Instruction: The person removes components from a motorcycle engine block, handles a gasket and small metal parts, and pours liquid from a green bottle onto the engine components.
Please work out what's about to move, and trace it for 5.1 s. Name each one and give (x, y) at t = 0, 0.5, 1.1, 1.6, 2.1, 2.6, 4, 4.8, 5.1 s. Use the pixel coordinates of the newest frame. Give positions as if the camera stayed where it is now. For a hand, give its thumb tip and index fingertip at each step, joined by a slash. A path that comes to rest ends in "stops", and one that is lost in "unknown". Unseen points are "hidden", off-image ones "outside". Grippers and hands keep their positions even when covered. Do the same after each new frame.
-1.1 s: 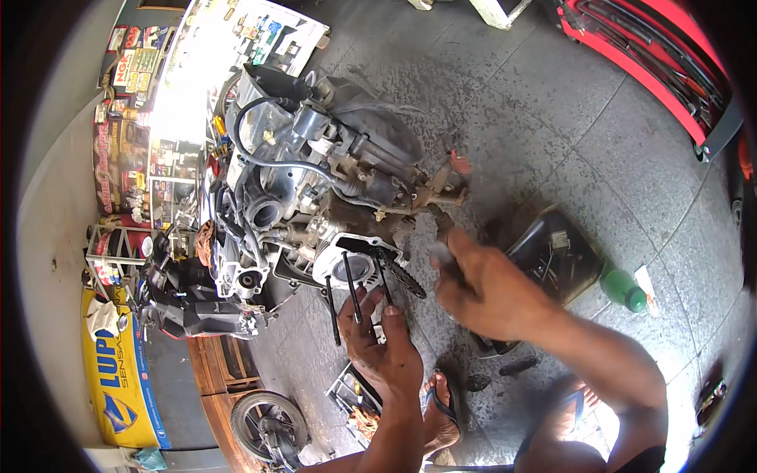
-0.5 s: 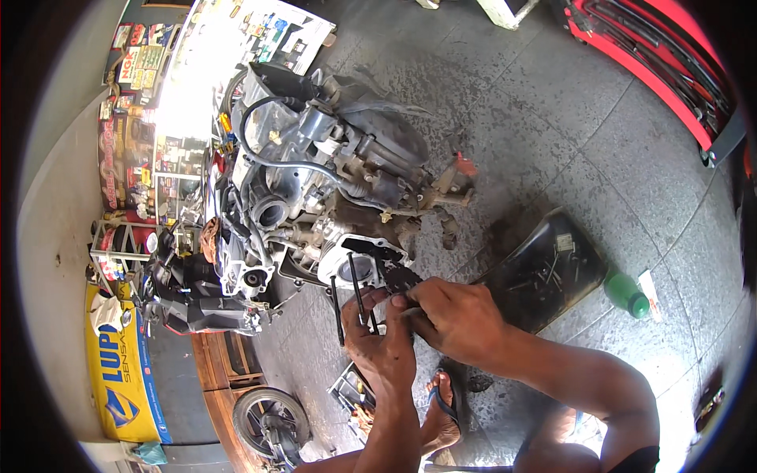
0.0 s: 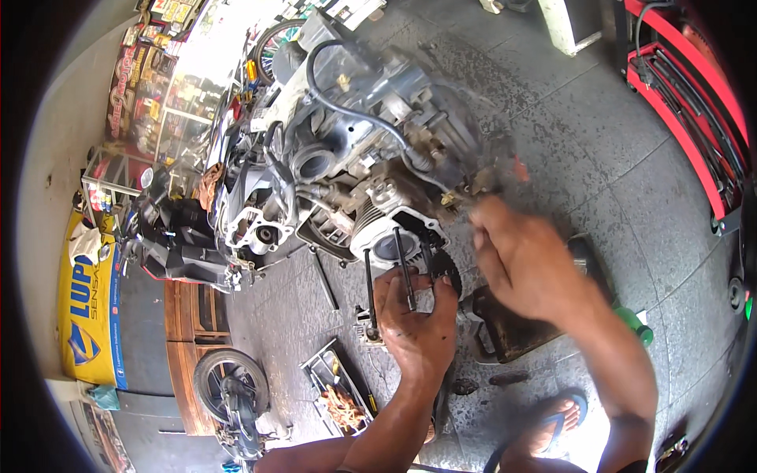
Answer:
small metal dowel pin: (472, 210) (417, 199) (443, 205) (447, 213) (456, 219) (464, 242) hidden hidden hidden
left hand: (440, 282)/(426, 283) (443, 283)/(427, 280) (437, 281)/(420, 277) (433, 281)/(422, 278) (429, 281)/(417, 277) (437, 280)/(420, 275) (370, 368)/(357, 354) (372, 362)/(362, 349) (375, 361)/(365, 349)
right hand: (485, 242)/(481, 231) (436, 208)/(432, 202) (465, 236)/(463, 231) (470, 237)/(461, 225) (473, 251)/(466, 237) (478, 257)/(475, 249) (393, 218)/(384, 217) (407, 227)/(389, 224) (413, 234)/(399, 230)

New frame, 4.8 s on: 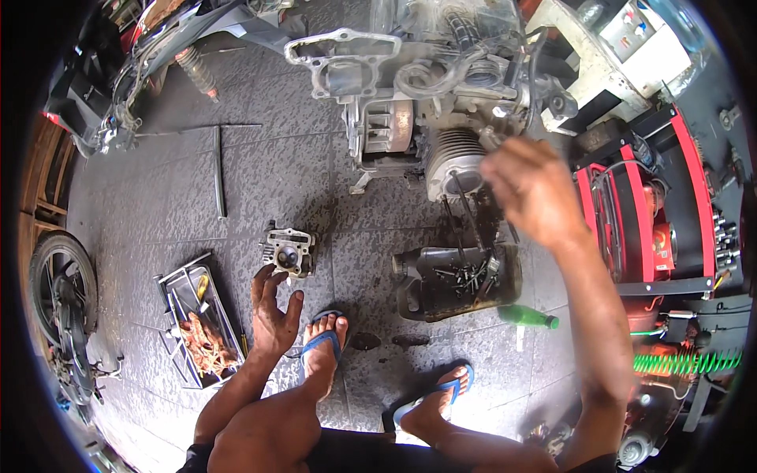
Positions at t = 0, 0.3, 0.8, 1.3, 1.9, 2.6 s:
left hand: (298, 295)/(283, 276) (301, 295)/(288, 277) (303, 294)/(290, 275) (303, 293)/(292, 276) (355, 264)/(349, 241) (424, 190)/(416, 156)
right hand: (499, 177)/(492, 167) (494, 184)/(484, 174) (486, 174)/(486, 169) (496, 156)/(496, 148) (520, 153)/(523, 144) (444, 288)/(446, 292)

